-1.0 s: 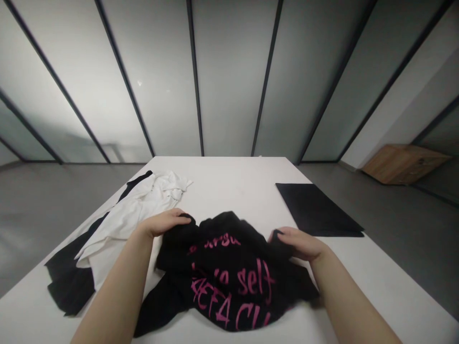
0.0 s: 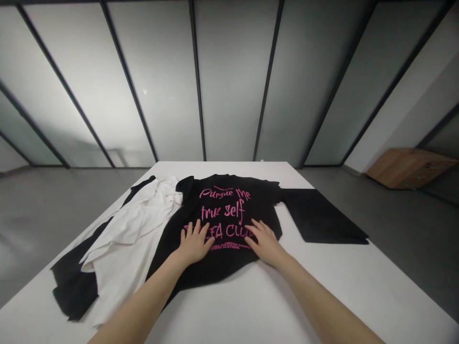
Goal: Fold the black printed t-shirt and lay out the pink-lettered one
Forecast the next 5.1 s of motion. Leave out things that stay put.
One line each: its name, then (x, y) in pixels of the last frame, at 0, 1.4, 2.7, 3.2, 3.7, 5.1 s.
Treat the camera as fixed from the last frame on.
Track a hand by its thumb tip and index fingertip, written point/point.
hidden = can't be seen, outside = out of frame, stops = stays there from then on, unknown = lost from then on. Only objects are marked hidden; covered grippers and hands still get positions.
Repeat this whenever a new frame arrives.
black t-shirt with pink lettering: (224, 226) (224, 211) (230, 209) (231, 215) (233, 232) (234, 263)
left hand: (213, 237)/(208, 224) (195, 230)/(193, 214) (178, 219)/(175, 218) (176, 225)/(172, 225) (179, 238)/(177, 234) (187, 234)/(182, 226)
right hand: (246, 235)/(245, 225) (267, 226)/(263, 217) (291, 220)/(287, 209) (294, 232)/(286, 219) (288, 229)/(287, 222) (272, 224)/(273, 218)

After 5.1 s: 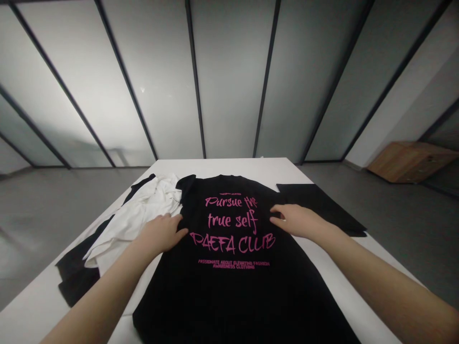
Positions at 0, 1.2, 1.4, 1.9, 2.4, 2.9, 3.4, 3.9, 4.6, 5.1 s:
black t-shirt with pink lettering: (232, 256) (231, 260) (231, 264) (233, 265) (231, 263) (230, 265) (231, 265) (236, 262) (235, 258) (233, 258)
left hand: (187, 229)/(181, 222) (215, 238)/(210, 225) (215, 245)/(210, 231) (218, 250)/(211, 232) (213, 218)/(208, 208) (209, 232)/(204, 220) (211, 235)/(203, 223) (177, 198)/(171, 198) (177, 188)/(177, 190) (163, 193)/(158, 197)
right hand: (269, 218)/(270, 212) (236, 235)/(236, 222) (237, 240)/(236, 226) (239, 246)/(236, 231) (247, 236)/(241, 227) (240, 257)/(240, 236) (245, 243)/(243, 232) (279, 204)/(284, 202) (279, 193)/(284, 190) (286, 194)/(287, 194)

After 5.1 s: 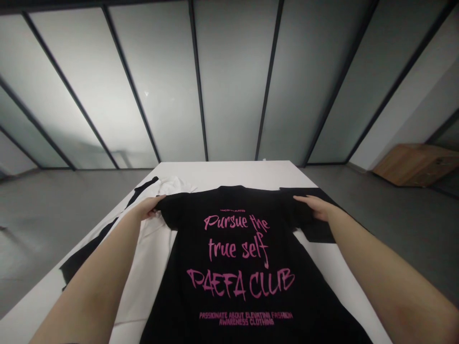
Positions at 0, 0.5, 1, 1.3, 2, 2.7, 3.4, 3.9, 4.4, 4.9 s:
left hand: (167, 196)/(162, 200) (157, 191)/(156, 191) (184, 195)/(179, 187) (227, 223)/(224, 217) (225, 229)/(224, 223) (225, 229)/(225, 220) (220, 241)/(221, 232) (213, 255)/(200, 234) (207, 244)/(196, 229) (219, 256)/(212, 236)
right hand: (291, 198)/(292, 198) (296, 190)/(296, 186) (285, 194)/(281, 200) (268, 207)/(270, 209) (265, 220)/(262, 216) (314, 198)/(319, 194) (255, 226)/(258, 217) (274, 221)/(276, 213) (274, 213)/(280, 206) (248, 225)/(251, 214)

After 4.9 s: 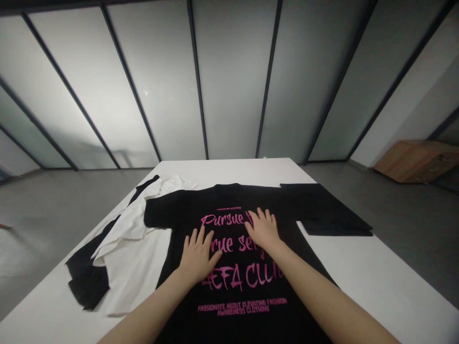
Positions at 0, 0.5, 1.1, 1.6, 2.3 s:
left hand: (219, 251)/(212, 232) (216, 211)/(210, 203) (217, 213)/(214, 205) (225, 227)/(219, 216) (227, 232)/(221, 220)
right hand: (247, 221)/(251, 211) (244, 212)/(250, 203) (253, 212)/(252, 206) (259, 224)/(261, 214) (253, 229)/(252, 218)

